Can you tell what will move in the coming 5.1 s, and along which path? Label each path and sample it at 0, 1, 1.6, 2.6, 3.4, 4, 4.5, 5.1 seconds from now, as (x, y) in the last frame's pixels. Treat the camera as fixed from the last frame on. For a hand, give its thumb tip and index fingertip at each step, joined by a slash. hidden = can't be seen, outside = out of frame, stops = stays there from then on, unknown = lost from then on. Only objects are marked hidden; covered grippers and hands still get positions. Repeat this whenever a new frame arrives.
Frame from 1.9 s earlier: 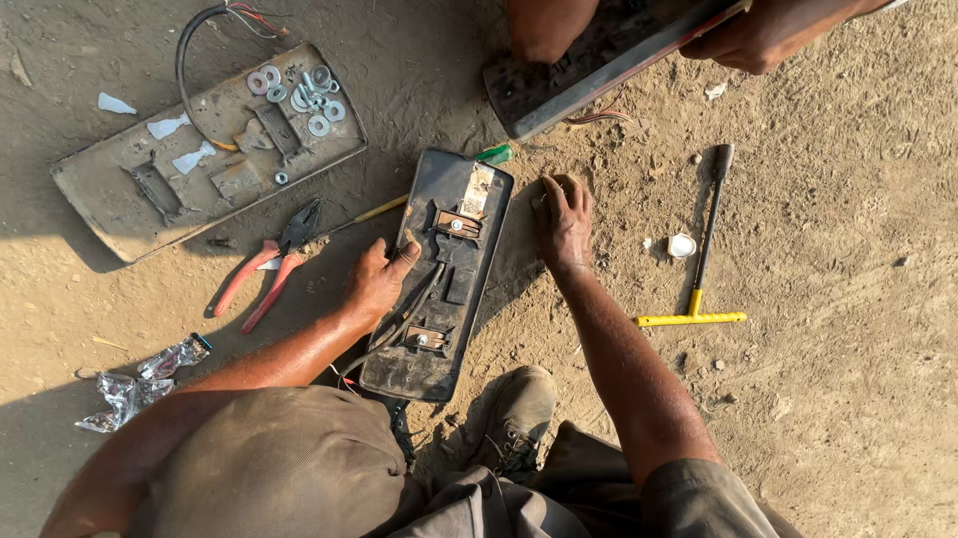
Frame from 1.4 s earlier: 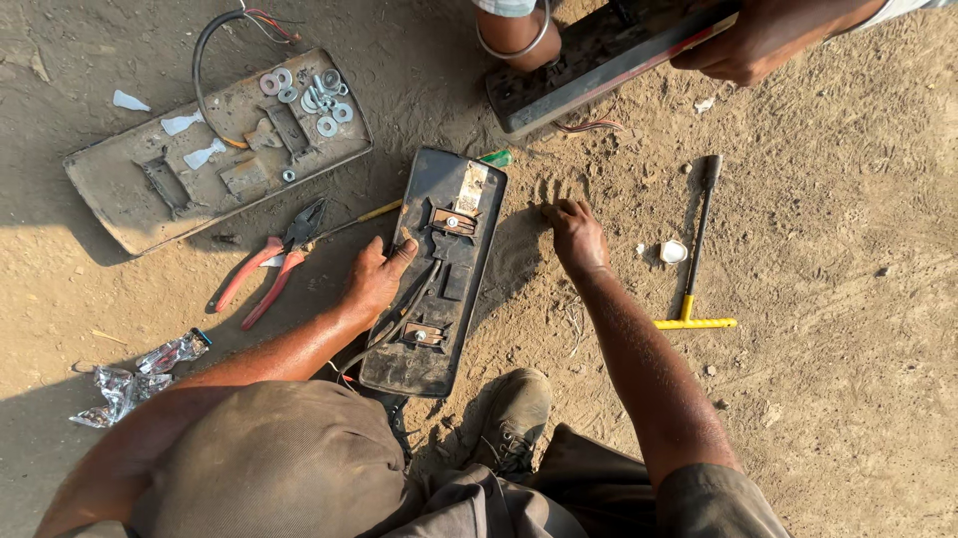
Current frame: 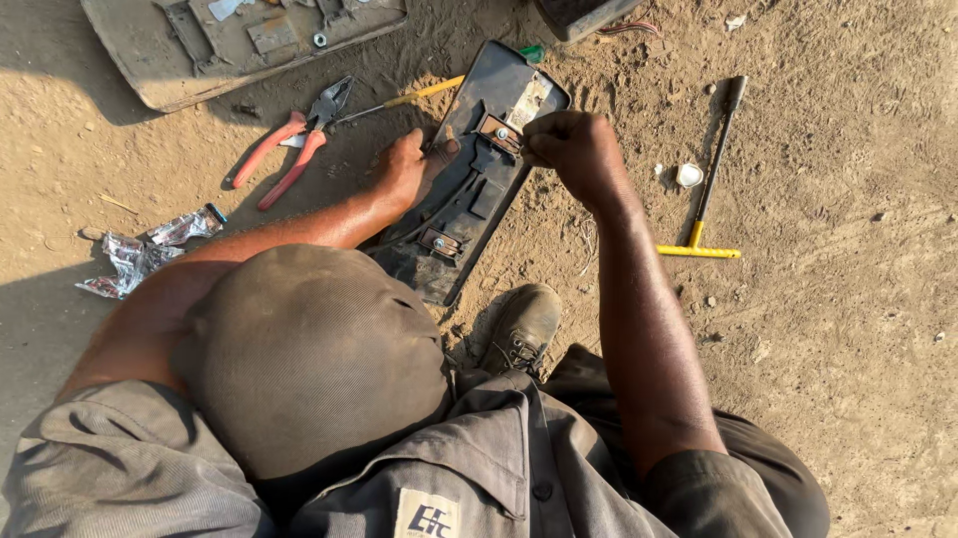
black tail light housing with cable: (469, 175) (473, 176) (477, 168) (432, 165) (428, 166) (445, 158) (437, 156) (425, 168)
left hand: (456, 146)/(440, 149) (462, 153)/(455, 145) (468, 154)/(461, 152) (412, 131)/(407, 132) (411, 133)/(398, 136) (433, 128)/(418, 135) (421, 126)/(412, 126) (414, 133)/(380, 152)
right hand: (533, 138)/(528, 134) (532, 134)/(525, 121) (542, 127)/(534, 122) (510, 178)/(551, 145) (523, 192)/(529, 205) (518, 118)/(513, 108) (549, 141)/(546, 128) (506, 192)/(511, 158)

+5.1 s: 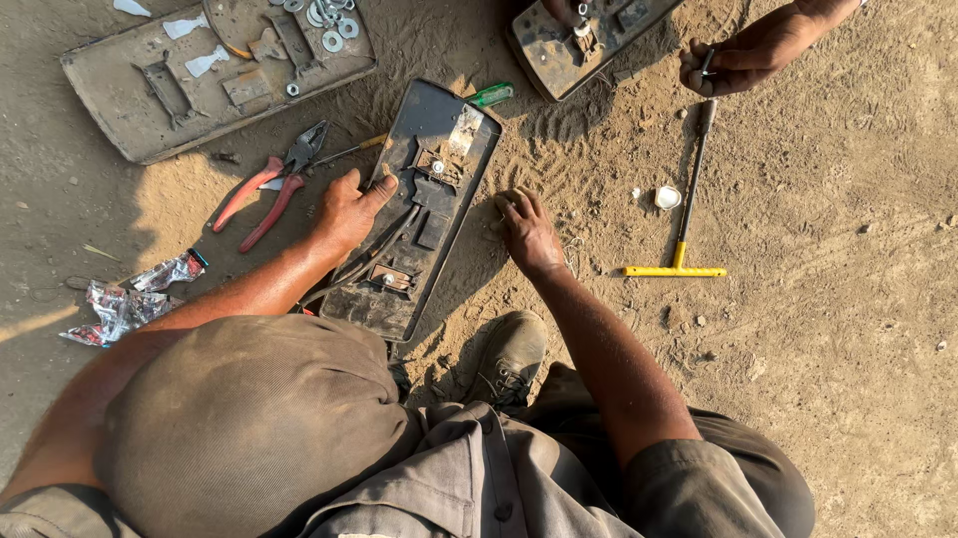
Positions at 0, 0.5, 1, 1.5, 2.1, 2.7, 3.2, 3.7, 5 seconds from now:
black tail light housing with cable: (412, 211) (414, 212) (427, 205) (425, 213) (431, 198) (426, 173) (439, 177) (438, 171) (421, 183)
left hand: (398, 180)/(368, 199) (398, 182)/(380, 196) (411, 179)/(388, 195) (422, 188)/(411, 177) (419, 174)/(410, 167) (405, 151)/(403, 147) (411, 149)/(412, 155) (409, 144)/(408, 148) (399, 151)/(393, 149)
right hand: (494, 225)/(496, 192) (499, 220)/(493, 221) (497, 166)/(494, 162) (461, 157)/(451, 152) (512, 152)/(501, 141) (542, 162)/(549, 141) (480, 153)/(494, 127) (422, 204)/(471, 137) (548, 189)/(546, 177)

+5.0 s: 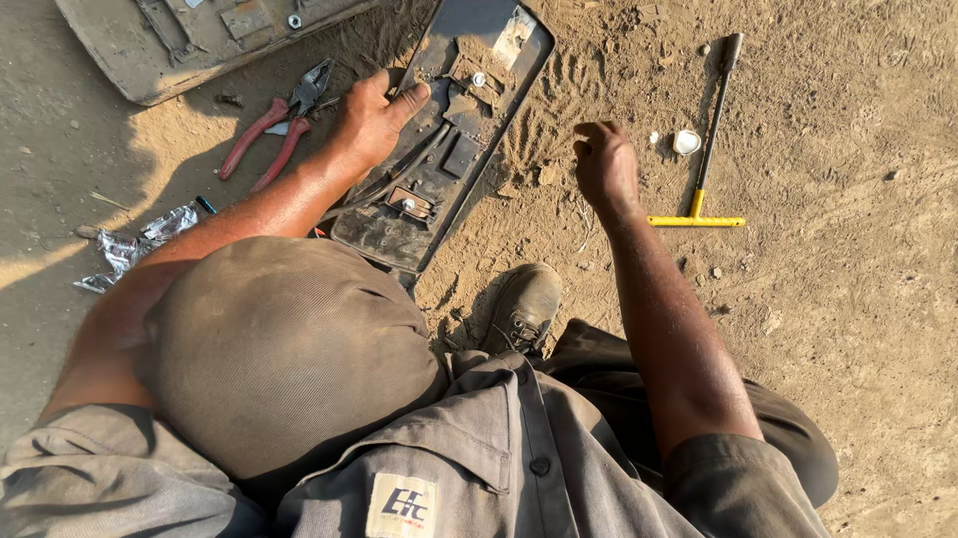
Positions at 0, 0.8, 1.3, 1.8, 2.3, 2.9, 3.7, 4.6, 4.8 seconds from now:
black tail light housing with cable: (446, 131) (429, 144) (432, 155) (437, 157) (444, 152) (457, 142) (485, 154) (489, 151) (493, 150)
left hand: (424, 94)/(415, 94) (412, 111)/(402, 118) (427, 121)/(409, 125) (438, 121)/(426, 111) (443, 118)/(424, 104) (447, 102)/(426, 116) (483, 151)/(518, 56) (523, 174)/(549, 100) (491, 164)/(515, 95)
right hand: (580, 140)/(578, 127) (510, 168)/(500, 165) (512, 104)/(509, 95) (478, 85)/(468, 74) (486, 82)/(475, 75) (556, 90)/(588, 64) (553, 114)/(521, 115) (562, 113)/(531, 105) (569, 113)/(535, 107)

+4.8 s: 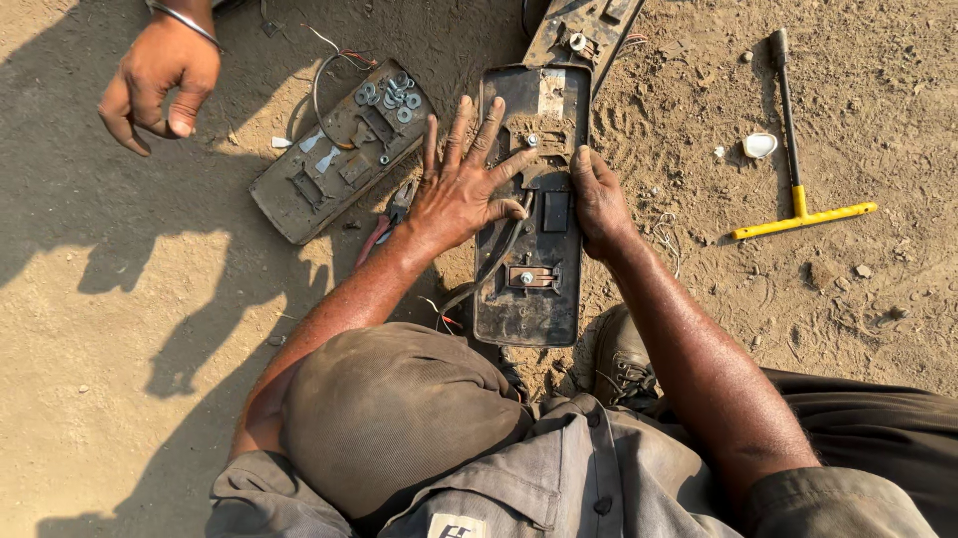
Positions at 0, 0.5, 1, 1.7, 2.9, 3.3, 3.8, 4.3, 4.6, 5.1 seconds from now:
left hand: (522, 220)/(532, 156) (512, 199)/(515, 135) (502, 168)/(513, 123) (485, 151)/(484, 143) (479, 187)/(463, 83) (491, 180)/(445, 86) (523, 186)/(462, 113) (549, 167)/(472, 96) (534, 160)/(464, 95) (555, 154)/(490, 96)
right hand: (586, 148)/(566, 154) (585, 148)/(565, 158) (579, 153)/(558, 160) (569, 160)/(551, 162) (563, 165)/(551, 166) (565, 161)/(554, 156) (578, 154)/(564, 156) (576, 153)/(569, 154) (577, 153)/(567, 152) (571, 157)/(554, 159)

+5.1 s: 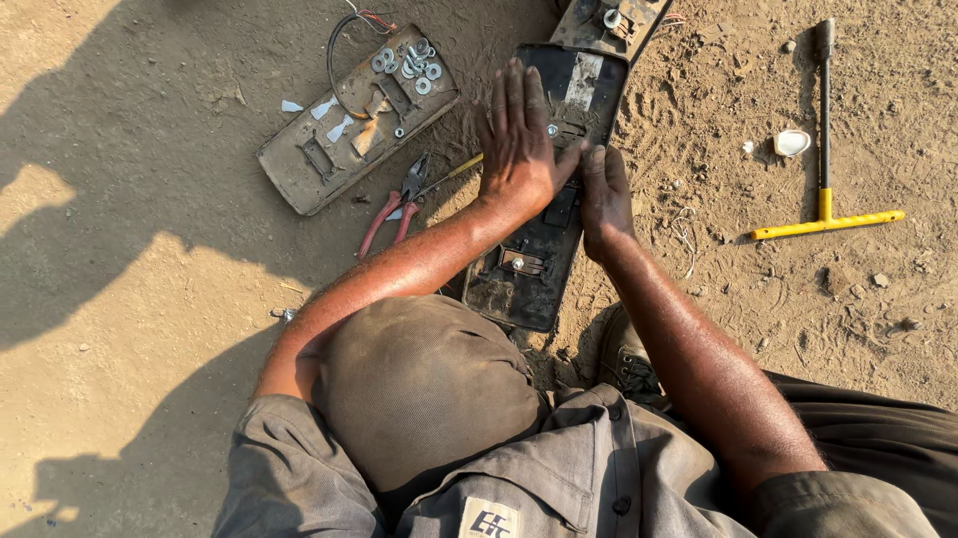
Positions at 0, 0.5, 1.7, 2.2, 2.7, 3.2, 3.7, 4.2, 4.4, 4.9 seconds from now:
black tail light housing with cable: (545, 188) (545, 186) (608, 161) (603, 161) (596, 156) (599, 162) (579, 180) (644, 256) (673, 260) (679, 258)
red-handled pliers: (401, 203) (401, 203) (401, 203) (403, 213) (436, 225) stops
small white glue tube: (395, 214) (395, 214) (395, 214) (395, 214) (395, 214) (398, 213) (386, 175) (496, 135) (664, 180) (759, 191)
left hand: (584, 144)/(525, 74) (569, 146)/(502, 61) (341, 202)/(342, 196) (387, 232)/(380, 221) (414, 236)/(410, 233) (407, 218)/(399, 210) (387, 166)/(392, 169) (493, 121)/(504, 101) (648, 178)/(646, 161) (717, 182)/(723, 161)
right hand: (602, 149)/(581, 148) (604, 149)/(589, 142) (653, 113)/(623, 120) (648, 111)/(628, 114) (640, 110)/(617, 112) (640, 112)/(618, 124) (627, 124)/(618, 125) (717, 176)/(699, 151) (751, 189)/(706, 169) (771, 186)/(719, 159)

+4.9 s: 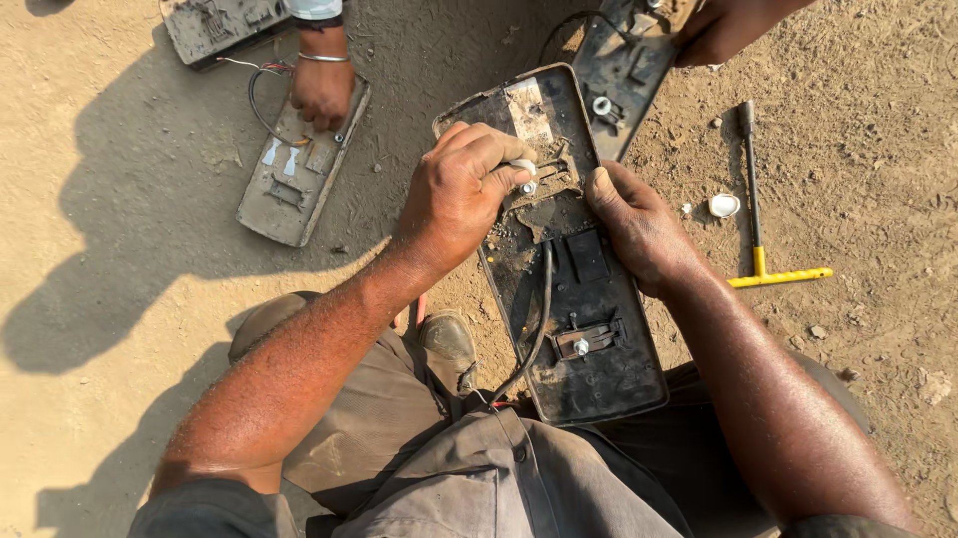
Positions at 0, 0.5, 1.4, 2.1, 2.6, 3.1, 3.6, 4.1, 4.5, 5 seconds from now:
black tail light housing with cable: (558, 247) (561, 246) (560, 243) (562, 240) (564, 238) (562, 231) (564, 228) (563, 226) stops
small white glue tube: (524, 167) (522, 166) (516, 166) (515, 167) (504, 163) (506, 160) (498, 156) (493, 158) stops
left hand: (529, 173)/(525, 157) (522, 176)/(521, 159) (501, 167)/(511, 156) (500, 175)/(514, 148) (481, 163)/(497, 143) (486, 166)/(493, 144) (494, 166)/(491, 143) (471, 163)/(481, 147) (469, 163)/(480, 143) (485, 168)/(480, 149)
right hand: (596, 176)/(581, 168) (594, 174)/(584, 166) (597, 172)/(601, 157) (602, 166)/(588, 156) (611, 156)/(596, 159) (608, 145)/(589, 151) stops

